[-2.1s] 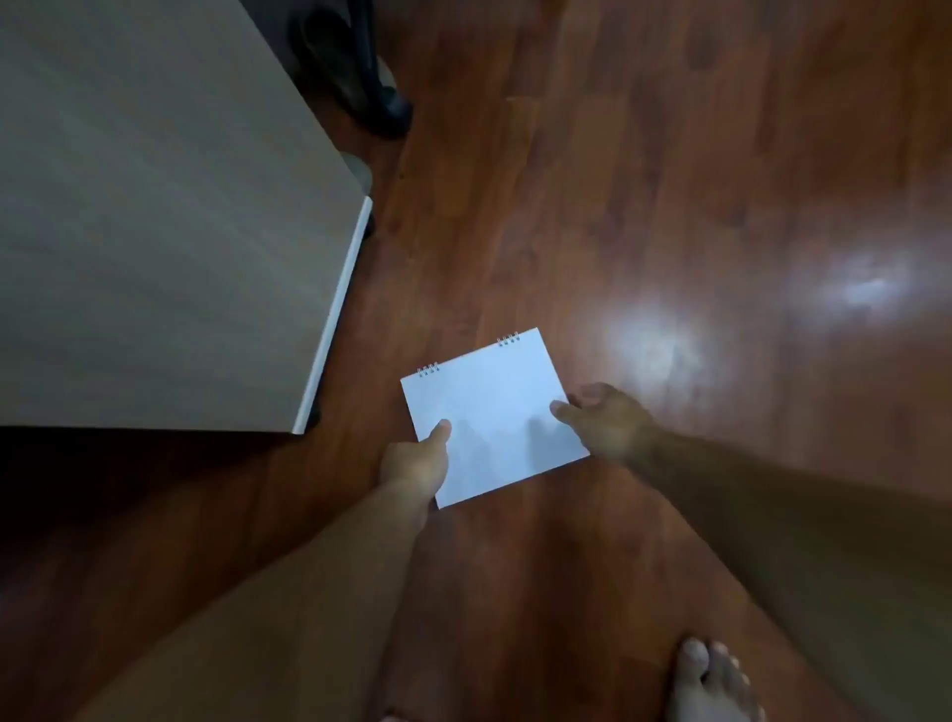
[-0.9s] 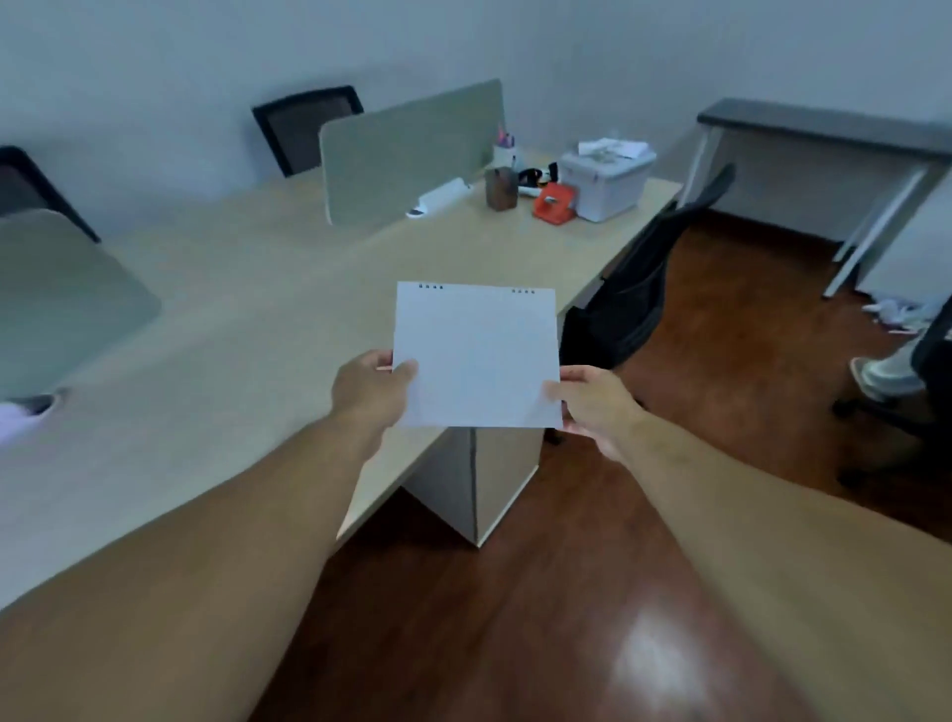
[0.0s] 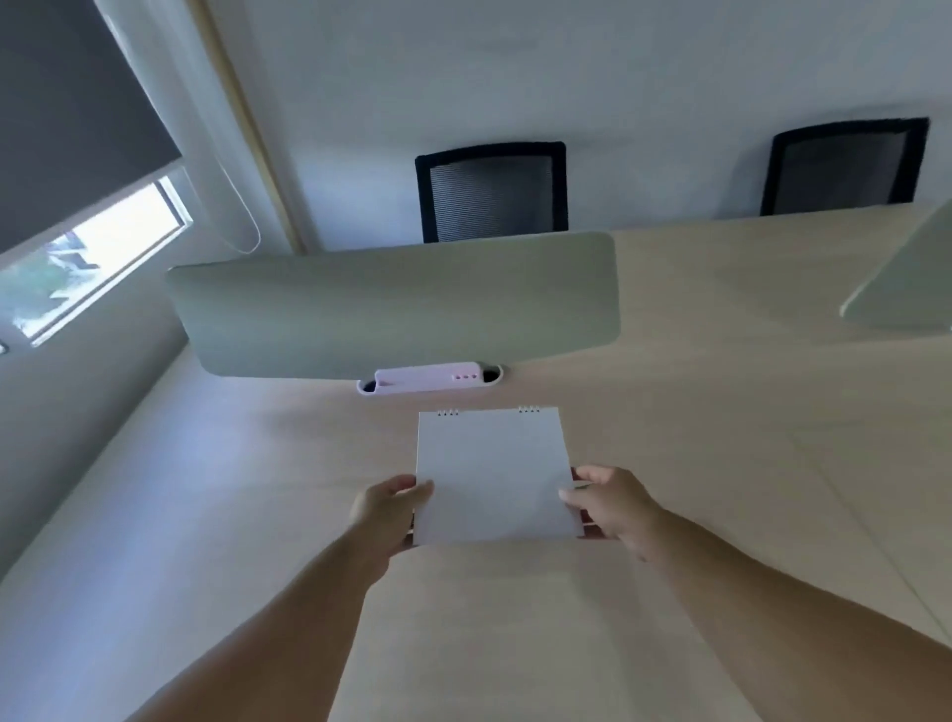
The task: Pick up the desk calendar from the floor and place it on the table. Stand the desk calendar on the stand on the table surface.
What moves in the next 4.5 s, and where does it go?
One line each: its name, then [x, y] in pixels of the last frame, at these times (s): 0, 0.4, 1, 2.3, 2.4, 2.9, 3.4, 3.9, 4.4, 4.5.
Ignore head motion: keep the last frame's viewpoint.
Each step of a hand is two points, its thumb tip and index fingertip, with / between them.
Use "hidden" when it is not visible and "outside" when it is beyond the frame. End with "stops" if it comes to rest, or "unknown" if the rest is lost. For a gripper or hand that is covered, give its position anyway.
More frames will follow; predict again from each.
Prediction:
spiral-bound desk calendar: [494, 475] [466, 458] [497, 432] [449, 410] [455, 405] [470, 405] [469, 399] [468, 401] [461, 422] [457, 434]
left hand: [432, 487]/[435, 487] [428, 428]/[434, 429] [451, 424]/[450, 441] [391, 352]/[401, 395] [403, 360]/[401, 402] [422, 395]/[420, 387] [421, 413]/[427, 410] [418, 424]/[422, 410] [402, 432]/[412, 418] [398, 444]/[408, 431]
right hand: [565, 498]/[560, 482] [486, 420]/[485, 435] [536, 397]/[522, 396] [493, 345]/[501, 404] [498, 341]/[503, 398] [510, 391]/[515, 391] [511, 416]/[520, 422] [510, 428]/[542, 398] [512, 424]/[512, 407] [512, 443]/[511, 422]

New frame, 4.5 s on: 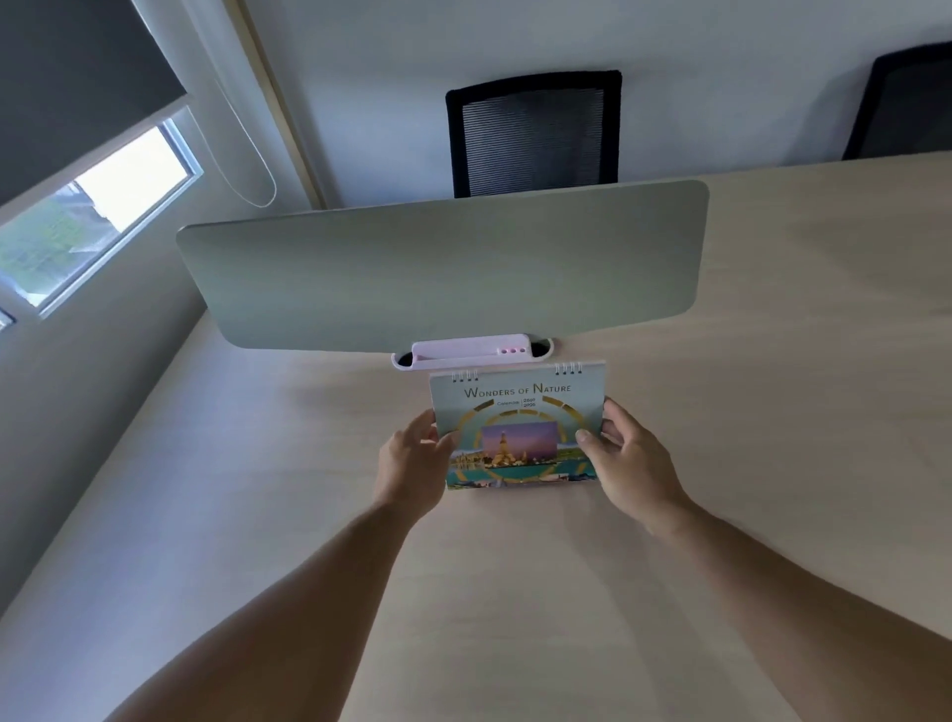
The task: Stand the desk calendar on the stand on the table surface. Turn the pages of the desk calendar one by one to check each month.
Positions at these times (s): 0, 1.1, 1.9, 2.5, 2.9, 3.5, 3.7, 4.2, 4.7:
spiral-bound desk calendar: [519, 426] [519, 442] [527, 451] [522, 461] [517, 473] [514, 479] [519, 481] [519, 463] [516, 450]
left hand: [450, 434]/[462, 421] [446, 469]/[455, 455] [454, 472]/[455, 464] [447, 473]/[436, 484] [442, 480]/[429, 495] [432, 481]/[426, 491] [432, 473]/[410, 465] [408, 349]/[424, 355] [435, 392]/[413, 389]
right hand: [585, 439]/[582, 412] [574, 479]/[592, 452] [577, 482]/[594, 451] [604, 464]/[607, 445] [599, 465]/[608, 445] [602, 468]/[610, 469] [605, 447]/[613, 463] [599, 372]/[603, 367] [595, 359]/[589, 391]

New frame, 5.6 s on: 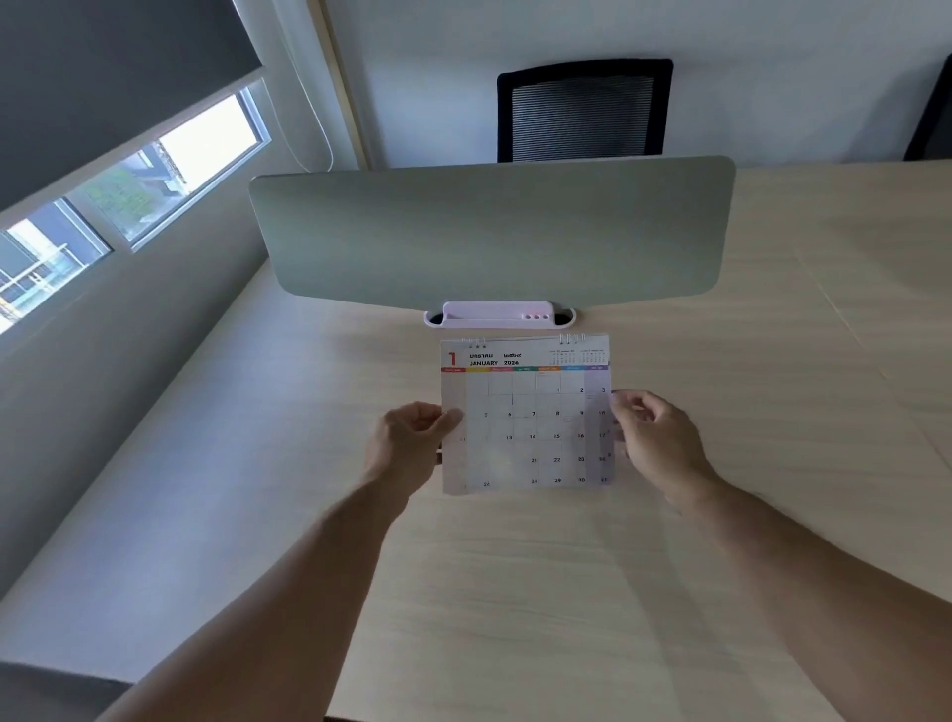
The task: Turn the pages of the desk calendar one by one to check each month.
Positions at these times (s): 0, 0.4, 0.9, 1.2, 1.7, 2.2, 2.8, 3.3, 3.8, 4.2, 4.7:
spiral-bound desk calendar: [527, 414] [514, 419] [519, 408] [521, 407] [536, 392] [534, 395] [536, 409] [534, 394] [534, 393] [535, 400] [536, 404]
left hand: [456, 415]/[455, 424] [445, 400]/[432, 407] [420, 304]/[449, 326] [490, 334]/[463, 304] [491, 373]/[447, 368] [478, 406]/[468, 397] [445, 388]/[459, 393] [498, 363]/[481, 333] [483, 402]/[473, 389] [473, 404]/[475, 407] [445, 348]/[457, 364]
right hand: [616, 393]/[608, 401] [625, 385]/[610, 394] [654, 367]/[620, 342] [598, 330]/[599, 308] [592, 367]/[608, 367] [574, 408]/[594, 405] [659, 393]/[632, 379] [601, 354]/[599, 322] [580, 416]/[586, 418] [589, 422]/[593, 417] [665, 364]/[638, 356]

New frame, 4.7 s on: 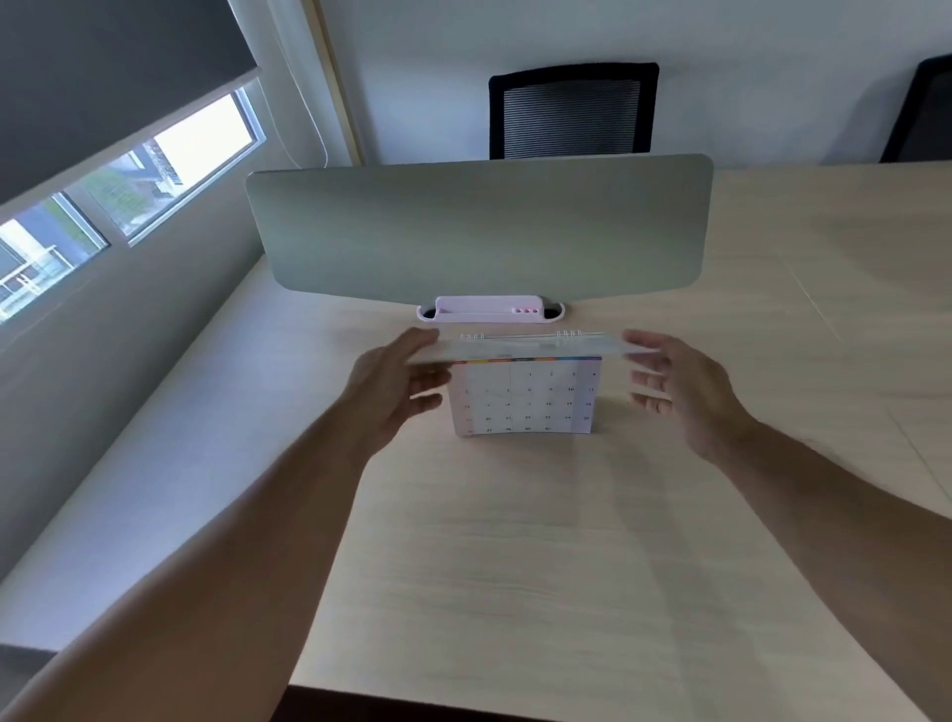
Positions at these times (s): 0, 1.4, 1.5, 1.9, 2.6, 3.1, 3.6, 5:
left hand: [437, 332]/[448, 348] [461, 390]/[464, 393] [463, 389]/[466, 395] [456, 395]/[455, 403] [473, 333]/[469, 309] [454, 377]/[425, 367] [465, 391]/[458, 394] [457, 324]/[463, 371]
right hand: [645, 347]/[620, 341] [575, 395]/[581, 393] [581, 398]/[580, 394] [599, 389]/[593, 382] [601, 325]/[590, 298] [587, 376]/[599, 374] [582, 397]/[578, 398] [592, 317]/[598, 377]

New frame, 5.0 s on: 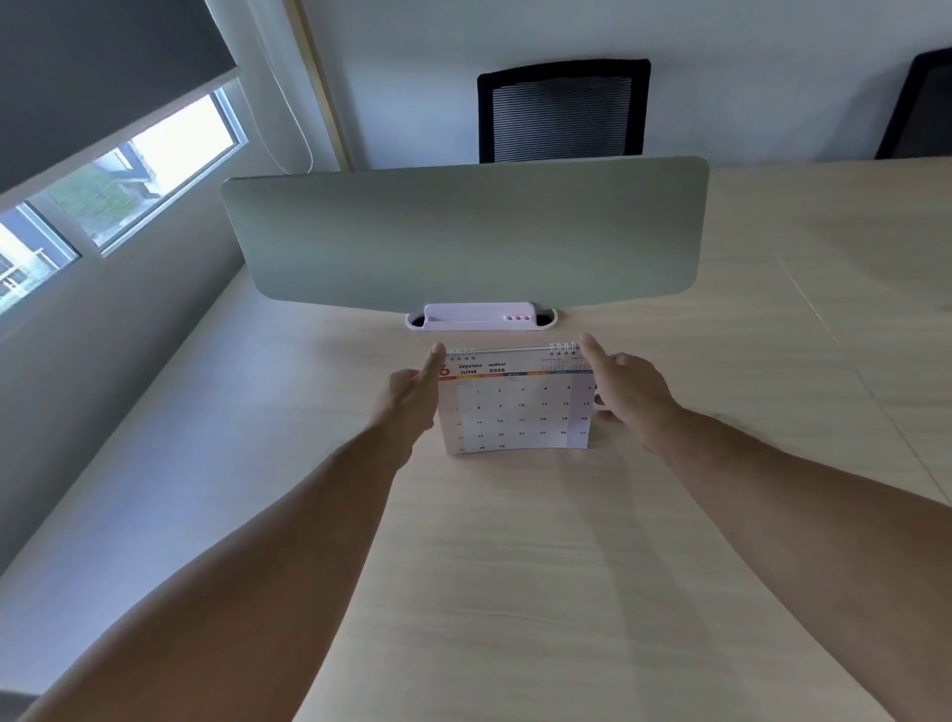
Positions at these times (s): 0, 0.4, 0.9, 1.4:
spiral-bound desk calendar: [516, 400] [494, 377] [392, 322] [389, 321]
left hand: [442, 340]/[450, 387] [422, 324]/[435, 347] [326, 268]/[340, 288] [327, 271]/[340, 296]
right hand: [584, 330]/[591, 391] [557, 319]/[557, 350] [443, 267]/[455, 290] [435, 271]/[454, 299]

